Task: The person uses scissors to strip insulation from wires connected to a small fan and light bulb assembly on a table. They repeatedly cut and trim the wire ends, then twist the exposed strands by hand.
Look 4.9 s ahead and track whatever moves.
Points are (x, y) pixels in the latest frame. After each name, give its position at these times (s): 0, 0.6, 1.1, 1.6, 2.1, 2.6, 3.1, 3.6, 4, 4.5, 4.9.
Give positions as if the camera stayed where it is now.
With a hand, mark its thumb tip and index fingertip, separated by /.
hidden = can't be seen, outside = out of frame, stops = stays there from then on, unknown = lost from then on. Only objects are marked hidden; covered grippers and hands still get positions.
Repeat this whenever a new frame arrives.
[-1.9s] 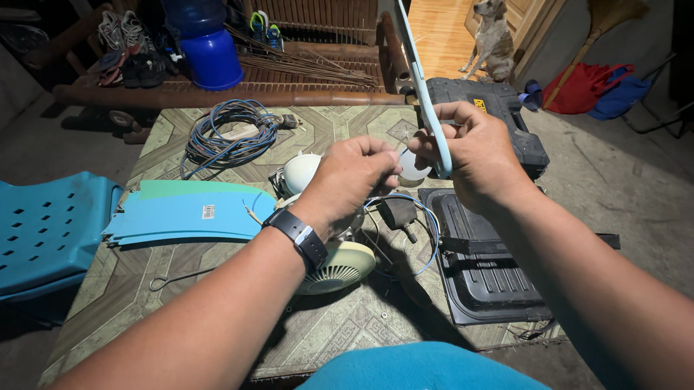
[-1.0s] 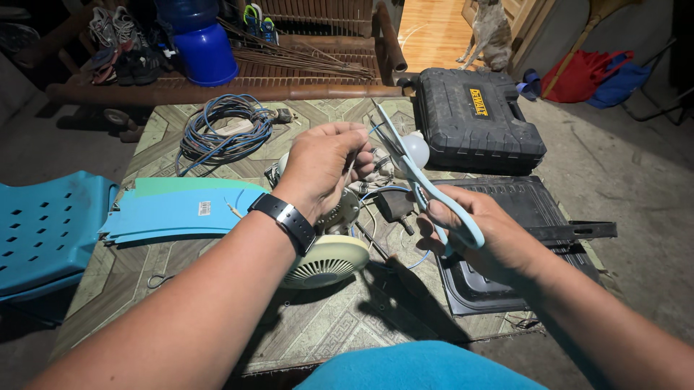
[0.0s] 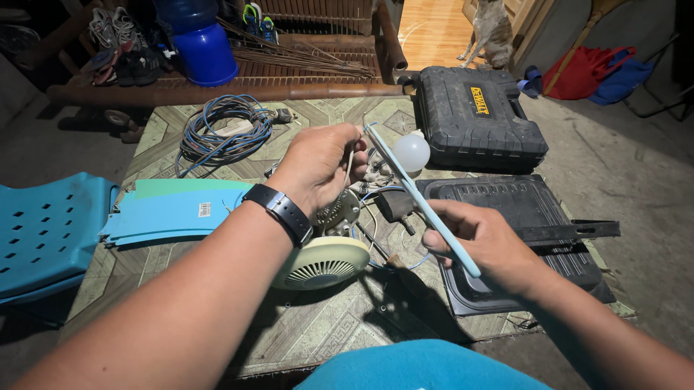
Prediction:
thin fan lead wires: (351, 158) (350, 162) (351, 163) (350, 166) (354, 166) (358, 165) (361, 166) stops
left hand: (358, 131)/(360, 137) (354, 136)/(359, 140) (354, 140)/(355, 136) (360, 142)/(359, 144) (363, 154)/(365, 160) (365, 154)/(357, 165) (367, 154)/(361, 166) (367, 158)/(367, 160) (369, 158)/(371, 163) (367, 171)/(371, 165) (372, 162)/(369, 169)
right hand: (425, 239)/(414, 211) (424, 245)/(417, 206) (429, 236)/(418, 209) (428, 230)/(412, 212) (427, 232)/(414, 210) (424, 234)/(413, 212) (425, 236)/(413, 214) (429, 233)/(414, 219) (433, 226)/(423, 236) (428, 219)/(420, 231) (432, 219)/(424, 232)

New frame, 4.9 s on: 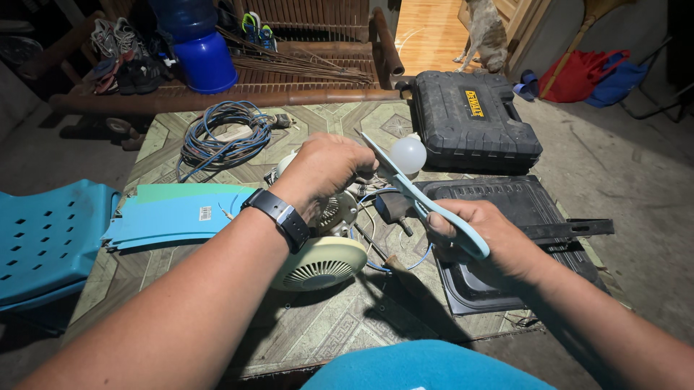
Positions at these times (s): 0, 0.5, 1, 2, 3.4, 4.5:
light blue scissors: (407, 188) (413, 180) (411, 178) (417, 179) (427, 174) (421, 177)
left hand: (372, 163)/(369, 170) (374, 157)/(373, 149) (374, 152)/(373, 142) (376, 146)/(376, 148) (376, 137)/(377, 131) (374, 135)/(378, 144)
right hand: (431, 217)/(423, 231) (444, 206)/(422, 220) (438, 209)/(419, 222) (439, 211)/(438, 227) (457, 209)/(440, 220) (439, 205)/(429, 216)

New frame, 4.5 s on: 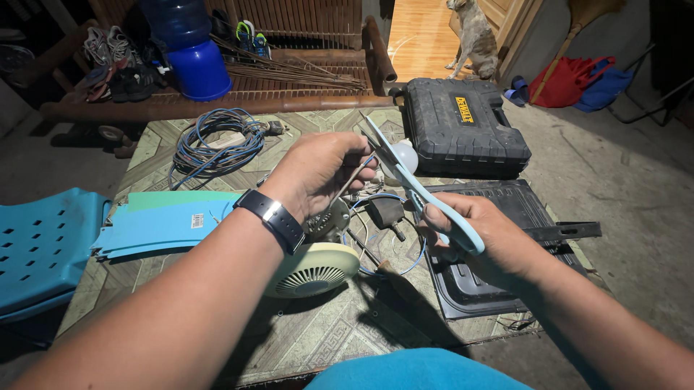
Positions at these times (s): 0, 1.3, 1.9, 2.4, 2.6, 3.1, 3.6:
light blue scissors: (410, 183) (407, 182) (406, 184) (409, 185) (410, 187) (423, 167) (408, 95)
left hand: (362, 141)/(367, 151) (371, 150)/(369, 153) (371, 153)/(370, 157) (376, 155)/(373, 158) (378, 154)/(375, 159) (376, 159)/(383, 154) (377, 148)/(380, 158)
right hand: (428, 211)/(419, 222) (416, 217)/(400, 213) (409, 224)/(403, 205) (414, 220)/(405, 209) (417, 220)/(406, 215) (425, 196)/(424, 205) (398, 150)/(401, 136)

